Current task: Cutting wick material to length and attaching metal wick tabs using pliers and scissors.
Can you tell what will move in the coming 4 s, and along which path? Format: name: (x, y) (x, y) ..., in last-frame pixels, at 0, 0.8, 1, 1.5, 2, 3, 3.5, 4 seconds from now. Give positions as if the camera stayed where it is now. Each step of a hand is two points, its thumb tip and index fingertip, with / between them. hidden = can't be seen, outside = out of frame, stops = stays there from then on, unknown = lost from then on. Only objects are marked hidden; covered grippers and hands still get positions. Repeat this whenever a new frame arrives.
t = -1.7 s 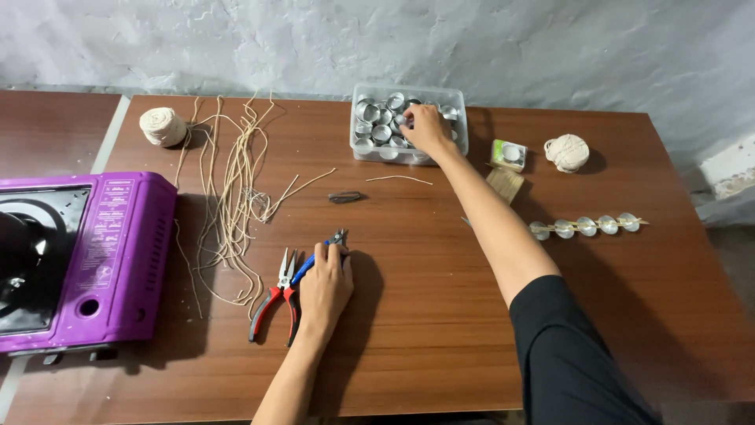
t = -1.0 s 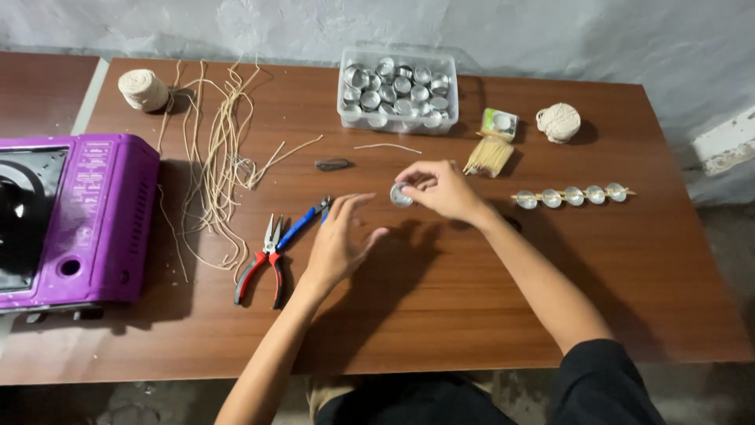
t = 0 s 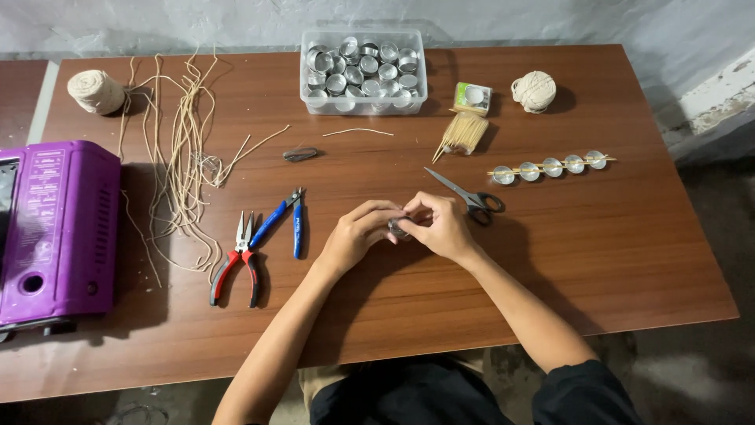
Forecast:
small aluminium tealight cup: (399, 227) (389, 220) (375, 215) stops
pair of wooden toothpicks: hidden hidden hidden (439, 156) (431, 171) (412, 205) (408, 208) (406, 207)
left hand: (400, 236)/(404, 214) (391, 237)/(388, 206) (378, 233)/(375, 203) (377, 233)/(369, 203) (381, 232)/(367, 198) (377, 227)/(365, 196) (374, 221)/(361, 195) (296, 173)/(275, 169)
right hand: (398, 223)/(405, 213) (393, 224)/(394, 208) (418, 200)/(415, 190) (443, 155)/(443, 149) (419, 153)/(421, 151) (407, 207)/(407, 200) (411, 213)/(411, 205) (412, 212)/(408, 210)

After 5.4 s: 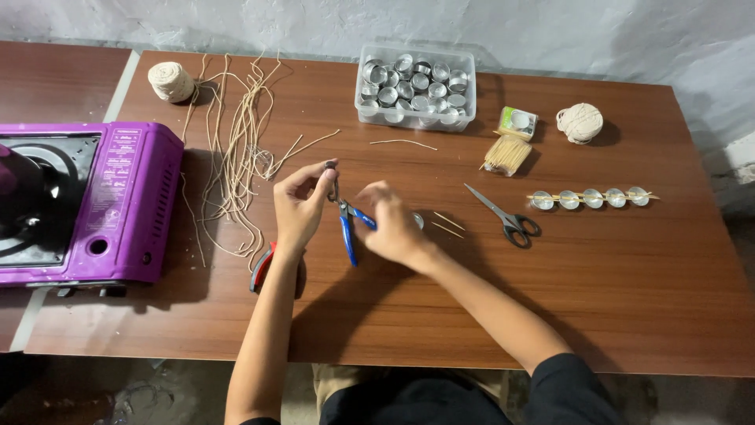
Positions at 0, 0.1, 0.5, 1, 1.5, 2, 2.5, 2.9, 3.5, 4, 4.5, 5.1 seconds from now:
blue-handled wire cutters: (353, 224) (353, 224) (353, 224) (353, 224) (345, 223) (372, 234) (403, 217) stops
dark bundle of wire: (332, 177) (338, 180) (347, 188) (352, 193) (322, 185) (321, 184) (353, 197) (358, 201) stops
left hand: (335, 172)/(336, 161) (347, 176)/(346, 164) (355, 187)/(356, 170) (366, 193)/(365, 183) (329, 184)/(324, 171) (329, 181)/(321, 173) (362, 197)/(359, 189) (367, 200)/(368, 196) (369, 200)/(371, 193) stops
right hand: (357, 221)/(356, 198) (366, 213)/(360, 191) (372, 187)/(372, 184) (388, 178)/(386, 178) (331, 253)/(364, 205) (375, 252)/(380, 228) (418, 231)/(385, 219) (412, 234)/(382, 221) (401, 238)/(377, 217) (404, 235)/(377, 219) stops

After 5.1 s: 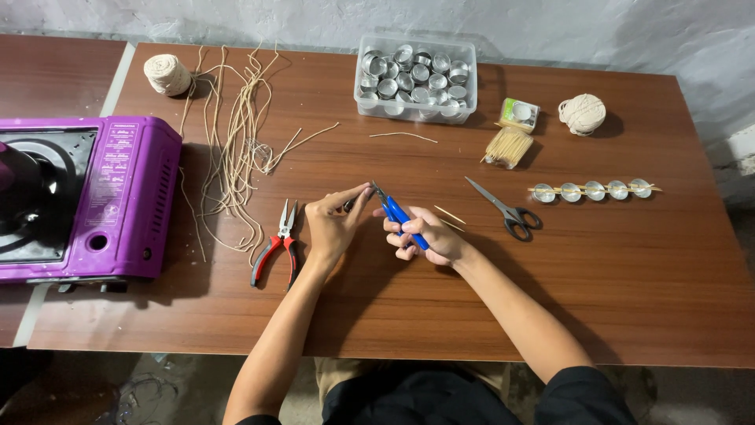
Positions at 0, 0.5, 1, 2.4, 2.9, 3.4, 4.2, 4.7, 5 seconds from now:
blue-handled wire cutters: (399, 214) (396, 216) (394, 216) (378, 253) (385, 255) (385, 255) (375, 256) (347, 261) (338, 261)
dark bundle of wire: (359, 196) (359, 197) (359, 197) (359, 196) (383, 211) (390, 206) (356, 180) (350, 183) (340, 189)
left hand: (369, 193)/(371, 184) (367, 192)/(369, 186) (367, 192)/(369, 185) (366, 192)/(365, 189) (392, 209)/(392, 207) (373, 198)/(368, 182) (354, 187)/(347, 178) (346, 189)/(340, 180) (338, 192)/(332, 191)
right hand: (402, 228)/(380, 217) (400, 229)/(399, 223) (397, 230)/(397, 224) (377, 284)/(387, 249) (396, 211)/(397, 202) (406, 204)/(406, 197) (380, 294)/(385, 245) (371, 287)/(369, 263) (365, 276)/(363, 257)

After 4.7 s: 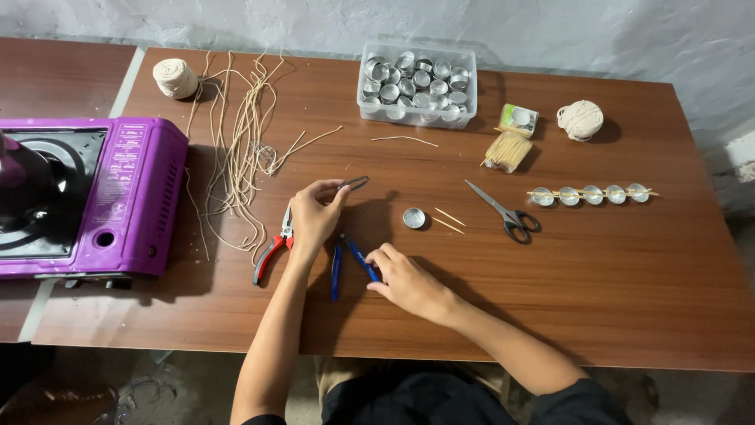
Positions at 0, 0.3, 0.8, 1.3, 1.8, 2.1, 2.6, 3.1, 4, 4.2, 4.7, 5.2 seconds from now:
black-handled scissors: (505, 214) (505, 214) (503, 210) (509, 214) (517, 195) (490, 188) (467, 197) (463, 204) (489, 192) (493, 196) (488, 202) (489, 203)
length of cream wick string: (405, 137) (405, 137) (405, 137) (405, 139) (422, 128) (432, 149) (437, 165) (437, 174) (422, 160) (413, 159) stops
left hand: (347, 190)/(342, 181) (340, 194)/(334, 192) (348, 183)/(338, 168) (424, 144)/(424, 133) (433, 129)/(427, 126) (445, 149)/(442, 152) (454, 164)/(449, 162) (454, 172)/(437, 166) (442, 164)/(441, 152) (449, 201)/(444, 187) (438, 182)/(439, 175) (381, 187)/(381, 188)
right hand: (371, 287)/(370, 263) (365, 276)/(364, 257) (504, 228)/(507, 206) (523, 233)/(521, 208) (510, 223)/(518, 197) (482, 218)/(474, 192) (465, 227)/(459, 215) (456, 224)/(456, 220) (495, 216)/(505, 192) (502, 219)/(502, 199) (501, 220)/(500, 203) (452, 224)/(456, 220)

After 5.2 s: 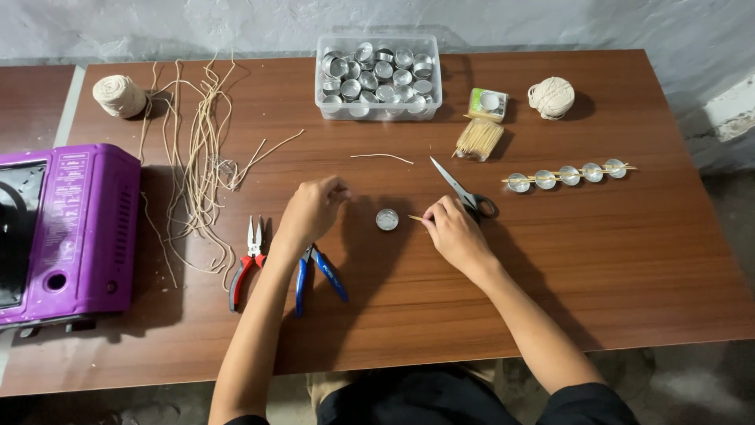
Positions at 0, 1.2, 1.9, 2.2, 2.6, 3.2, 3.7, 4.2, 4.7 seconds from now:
pair of wooden toothpicks: (418, 218) (420, 221) (419, 219) (419, 223) (421, 226) (420, 221) (417, 220) (418, 226) (412, 234)
left hand: (346, 194)/(346, 194) (343, 210)/(340, 203) (395, 244)/(394, 239) (409, 251)/(406, 246) (410, 250)/(411, 248) (405, 236)/(400, 232) (390, 225)/(382, 225) (405, 221)/(405, 214) (408, 223)/(407, 214)
right hand: (427, 223)/(430, 218) (431, 225)/(438, 228) (438, 229)/(435, 214) (428, 237)/(432, 222) (427, 239)/(435, 225) (428, 240)/(435, 222) (432, 226)/(433, 219) (417, 234)/(417, 236) (409, 233)/(406, 233)

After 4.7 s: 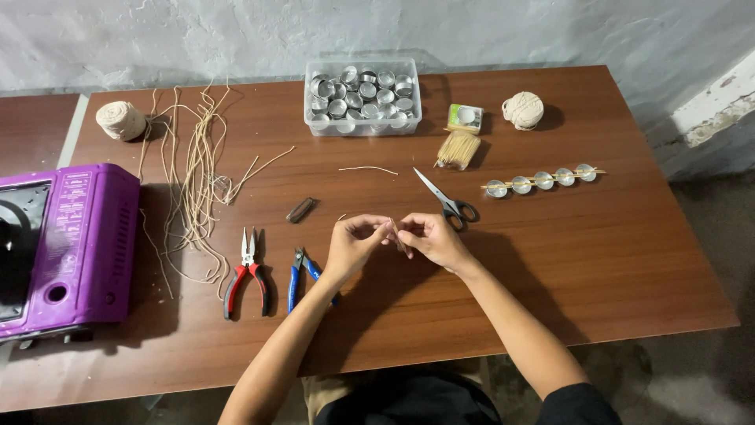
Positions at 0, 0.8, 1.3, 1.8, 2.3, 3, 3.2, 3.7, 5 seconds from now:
pair of wooden toothpicks: (399, 235) (396, 226) (392, 221) stops
right hand: (396, 235)/(393, 235) (397, 230)/(396, 224) (400, 223)/(394, 215) (399, 222)/(395, 215) (398, 224)/(393, 217) (397, 224)/(388, 223) stops

